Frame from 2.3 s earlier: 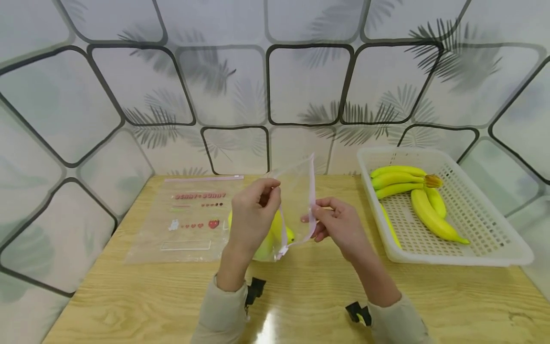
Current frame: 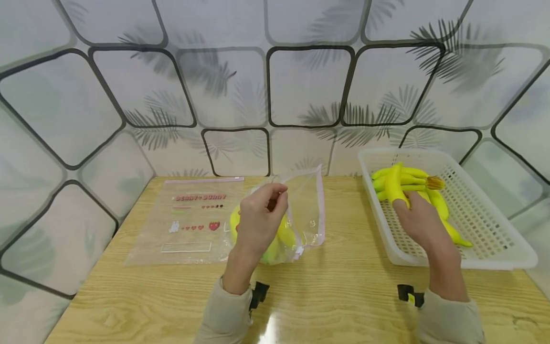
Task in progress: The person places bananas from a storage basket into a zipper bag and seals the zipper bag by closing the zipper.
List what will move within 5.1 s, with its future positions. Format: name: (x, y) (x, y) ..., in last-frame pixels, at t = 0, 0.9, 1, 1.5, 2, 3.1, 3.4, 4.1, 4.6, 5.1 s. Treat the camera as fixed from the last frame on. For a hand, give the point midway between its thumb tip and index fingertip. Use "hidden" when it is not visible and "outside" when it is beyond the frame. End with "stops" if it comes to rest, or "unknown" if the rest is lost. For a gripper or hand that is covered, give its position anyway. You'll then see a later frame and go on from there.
clear zipper bag with pink print: (292, 216) (290, 216) (290, 216) (289, 217) (288, 217) (286, 218) (287, 218) (287, 218) (287, 219) (272, 208)
single yellow banana: (395, 190) (339, 225) (335, 227) (320, 226) (316, 217) (293, 220) (295, 221) (296, 222) (296, 223) (281, 211)
right hand: (397, 196) (353, 224) (349, 228) (334, 226) (328, 214) (321, 223) (320, 224) (322, 224) (322, 222) (313, 189)

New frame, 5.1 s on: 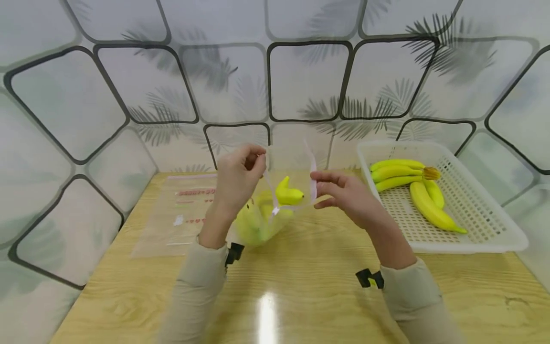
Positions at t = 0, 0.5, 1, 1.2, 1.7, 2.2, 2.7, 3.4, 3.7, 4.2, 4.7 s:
clear zipper bag with pink print: (275, 199) (284, 195) (288, 196) (289, 196) (288, 196) (293, 202) (296, 203) (300, 203) (300, 201) stops
single yellow banana: (286, 194) (293, 203) (291, 201) (291, 202) (290, 202) (295, 199) (298, 213) (307, 222) (306, 222) (305, 213) (304, 209)
left hand: (264, 155) (253, 148) (258, 153) (259, 153) (259, 155) (256, 164) (259, 170) (264, 193) (262, 202) (252, 185) (255, 183)
right hand: (314, 180) (305, 150) (315, 158) (319, 176) (298, 210) (307, 204) (315, 208) (333, 199) (335, 191) (342, 179) (339, 178)

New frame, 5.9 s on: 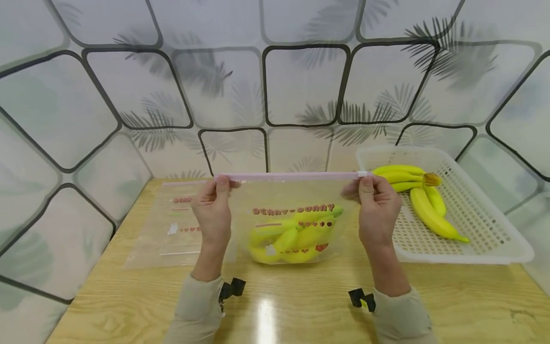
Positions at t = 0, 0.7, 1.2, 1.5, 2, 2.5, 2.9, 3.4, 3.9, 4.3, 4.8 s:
clear zipper bag with pink print: (294, 217) (297, 213) (293, 211) (293, 212) (297, 218) (297, 216) (297, 222) (299, 219) (283, 216) (266, 211) (270, 215)
single yellow banana: (302, 227) (306, 227) (303, 226) (304, 229) (312, 243) (310, 231) (309, 233) (312, 232) (300, 231) (314, 224) hidden
left hand: (231, 178) (243, 189) (230, 193) (229, 192) (230, 192) (229, 191) (232, 189) (231, 181) (213, 171) (310, 190) (338, 199)
right hand: (359, 180) (349, 186) (352, 179) (359, 181) (362, 181) (366, 180) (372, 179) (376, 178) (354, 178) (350, 187) (340, 200)

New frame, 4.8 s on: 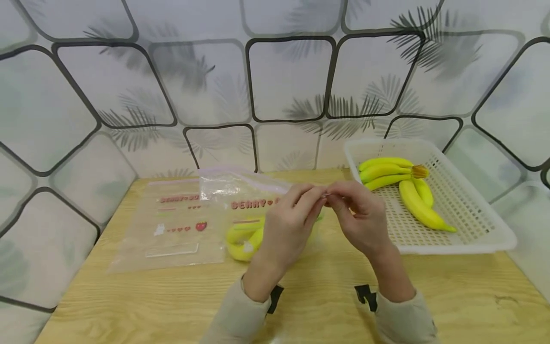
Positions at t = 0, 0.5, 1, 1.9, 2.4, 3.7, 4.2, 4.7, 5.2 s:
clear zipper bag with pink print: (256, 214) (253, 215) (251, 216) (252, 219) (253, 222) (293, 221) (298, 223) (296, 221) (292, 222)
left hand: (325, 195) (316, 194) (312, 194) (311, 197) (306, 196) (292, 194) (295, 194) (292, 197) (280, 196)
right hand: (327, 196) (329, 193) (327, 192) (322, 194) (319, 194) (311, 194) (312, 196) (309, 198) (305, 198)

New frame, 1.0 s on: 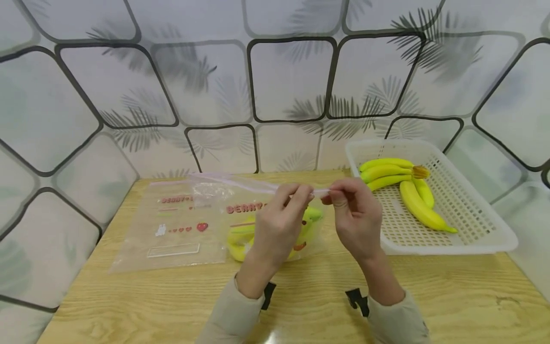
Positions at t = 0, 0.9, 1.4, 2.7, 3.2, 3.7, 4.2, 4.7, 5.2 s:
clear zipper bag with pink print: (253, 216) (254, 219) (255, 221) (294, 221) (299, 222) (298, 221) (293, 222) (288, 223) (287, 223)
left hand: (313, 194) (313, 197) (307, 196) (293, 194) (296, 194) (293, 197) (282, 196) (274, 195) (268, 194)
right hand: (329, 192) (323, 194) (320, 194) (312, 194) (313, 196) (310, 198) (307, 198) (299, 204) (301, 202)

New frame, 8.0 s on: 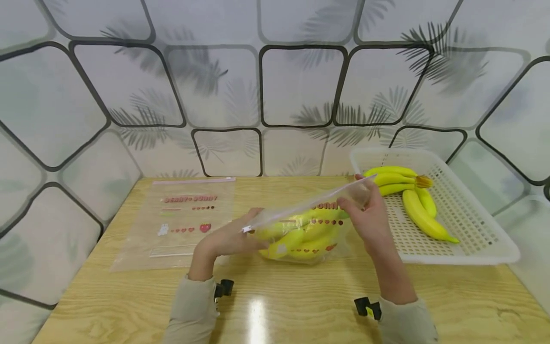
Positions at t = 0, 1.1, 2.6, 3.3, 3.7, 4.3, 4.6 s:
clear zipper bag with pink print: (302, 227) (310, 201) (301, 213) (296, 213) (296, 211) (291, 214) (290, 214)
single yellow banana: (313, 227) (319, 214) (310, 224) (304, 221) (302, 217) (299, 218) (297, 219)
left hand: (269, 225) (262, 191) (270, 225) (265, 219) (259, 213) stops
right hand: (347, 186) (365, 186) (333, 211) (325, 217) (323, 217) (311, 220) (310, 221)

